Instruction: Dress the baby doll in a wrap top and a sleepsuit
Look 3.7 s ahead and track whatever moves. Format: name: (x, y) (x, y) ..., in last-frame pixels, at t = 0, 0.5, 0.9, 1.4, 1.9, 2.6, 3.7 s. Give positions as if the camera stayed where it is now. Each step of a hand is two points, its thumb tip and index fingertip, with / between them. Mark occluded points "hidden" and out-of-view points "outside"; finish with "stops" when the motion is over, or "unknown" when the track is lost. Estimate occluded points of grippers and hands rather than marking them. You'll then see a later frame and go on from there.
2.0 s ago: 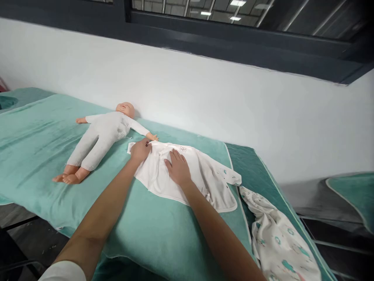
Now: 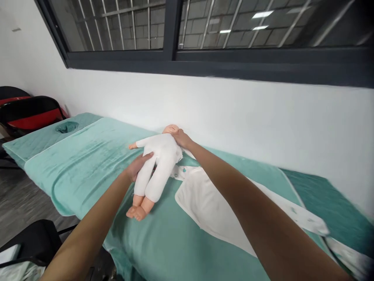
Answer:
baby doll: (160, 154) (254, 195) (246, 199) (236, 196) (245, 202) (248, 200) (247, 197)
white printed wrap top: (219, 207) (219, 207) (219, 207) (227, 205) (232, 209) (237, 211) (249, 211)
left hand: (154, 153)/(158, 155) (263, 207)/(244, 191) (226, 194)/(225, 199) (210, 185)/(212, 182) (195, 174)/(195, 174) (210, 178)/(208, 181) (219, 176)/(215, 177)
right hand: (169, 131)/(173, 129) (260, 158)/(262, 153) (251, 160)/(250, 157) (204, 173)/(203, 166) (211, 177)/(210, 175) (208, 173)/(212, 173) unknown

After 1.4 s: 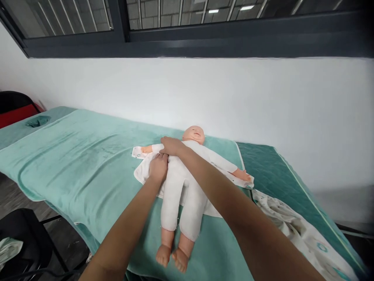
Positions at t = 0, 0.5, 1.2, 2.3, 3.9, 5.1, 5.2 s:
baby doll: (187, 167) (190, 171) (194, 169) (187, 164) (187, 164) (178, 164) (179, 164)
white printed wrap top: (187, 178) (189, 180) (189, 180) (193, 177) (203, 178) (207, 171) (207, 170)
left hand: (165, 160)/(169, 159) (152, 153)/(153, 153) (161, 154)/(161, 157) (165, 150)/(164, 152) (215, 154)/(216, 147) (216, 160)/(217, 154) (219, 160)/(220, 153)
right hand: (161, 151)/(162, 145) (159, 152)/(163, 151) (163, 150)/(169, 151) unknown

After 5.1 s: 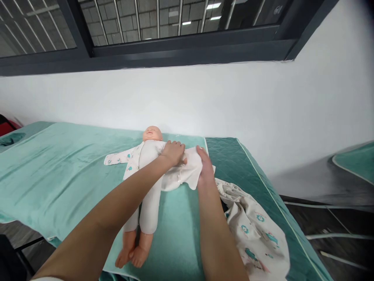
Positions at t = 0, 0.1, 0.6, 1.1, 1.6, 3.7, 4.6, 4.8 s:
baby doll: (149, 165) (149, 166) (138, 170) stops
white printed wrap top: (169, 168) (169, 167) (157, 163) (145, 167) (147, 167) (155, 164) (152, 163) (151, 162)
left hand: (180, 157)/(182, 152) (182, 156)/(183, 151) (149, 144)/(151, 143) (123, 194)/(124, 185) (124, 190)/(125, 191) (111, 149)/(112, 146) (116, 162)/(115, 156) (120, 180)/(122, 172)

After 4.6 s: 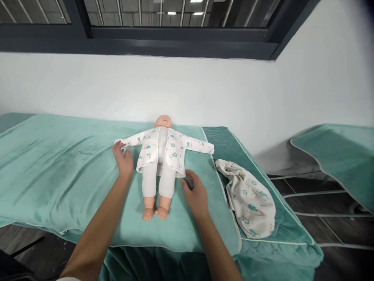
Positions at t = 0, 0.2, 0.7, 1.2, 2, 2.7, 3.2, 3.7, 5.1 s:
white printed wrap top: (162, 150) (164, 148) (164, 151) (154, 157) stops
white printed baby pants: (250, 199) (250, 199) (250, 199) (253, 200) (170, 212) hidden (149, 234) (161, 212) (151, 228)
left hand: (127, 150)/(126, 145) (135, 167)/(137, 159) (140, 171)/(142, 167) (136, 168)/(135, 162) (176, 197)/(174, 168) unknown
right hand: (184, 180)/(186, 170) (184, 174)/(187, 167) (189, 173)/(188, 169) (220, 172)/(221, 168) (185, 182)/(187, 158) unknown

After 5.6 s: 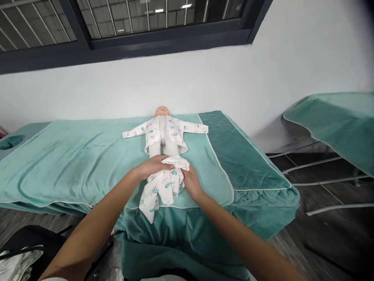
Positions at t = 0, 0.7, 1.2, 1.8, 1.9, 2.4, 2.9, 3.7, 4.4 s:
white printed baby pants: (164, 184) (166, 158) (173, 156) (169, 151) (167, 150) (163, 148) (161, 146) (162, 150) (164, 144)
left hand: (176, 168)/(177, 165) (168, 137)/(168, 137) (176, 142)/(174, 138) (170, 136)/(167, 134) (167, 136)/(163, 135) (157, 132)/(155, 134) (158, 134)/(159, 134) (160, 133)/(157, 136) (163, 138)/(162, 137)
right hand: (179, 166)/(177, 163) (179, 140)/(179, 141) (183, 137)/(184, 138) (181, 136)/(181, 133) (181, 137)/(181, 133) (173, 142)/(173, 137) (162, 125)/(167, 129) (158, 144)/(158, 139) (163, 130)/(165, 132)

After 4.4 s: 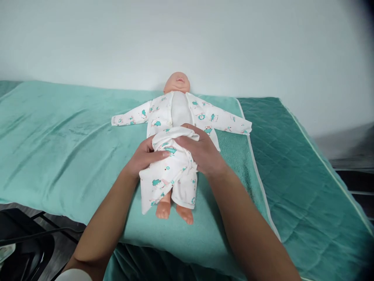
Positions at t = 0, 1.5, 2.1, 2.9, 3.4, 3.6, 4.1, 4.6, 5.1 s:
white printed baby pants: (171, 166) (176, 175) (183, 205) (175, 201) (169, 197) (166, 190) (170, 182) (167, 184) (167, 180)
left hand: (170, 154)/(169, 145) (164, 163)/(167, 156) (174, 238)/(170, 223) (159, 212)/(154, 213) (137, 169)/(134, 170) (140, 156)/(138, 153) (142, 154)/(140, 159) (142, 168)/(140, 182) (145, 155)/(140, 168)
right hand: (172, 138)/(175, 140) (170, 152)/(168, 149) (177, 172)/(170, 169) (165, 181)/(171, 176) (169, 194)/(165, 177) (169, 185)/(166, 175) (168, 158)/(160, 156) (168, 167)/(161, 161) (168, 158)/(163, 157)

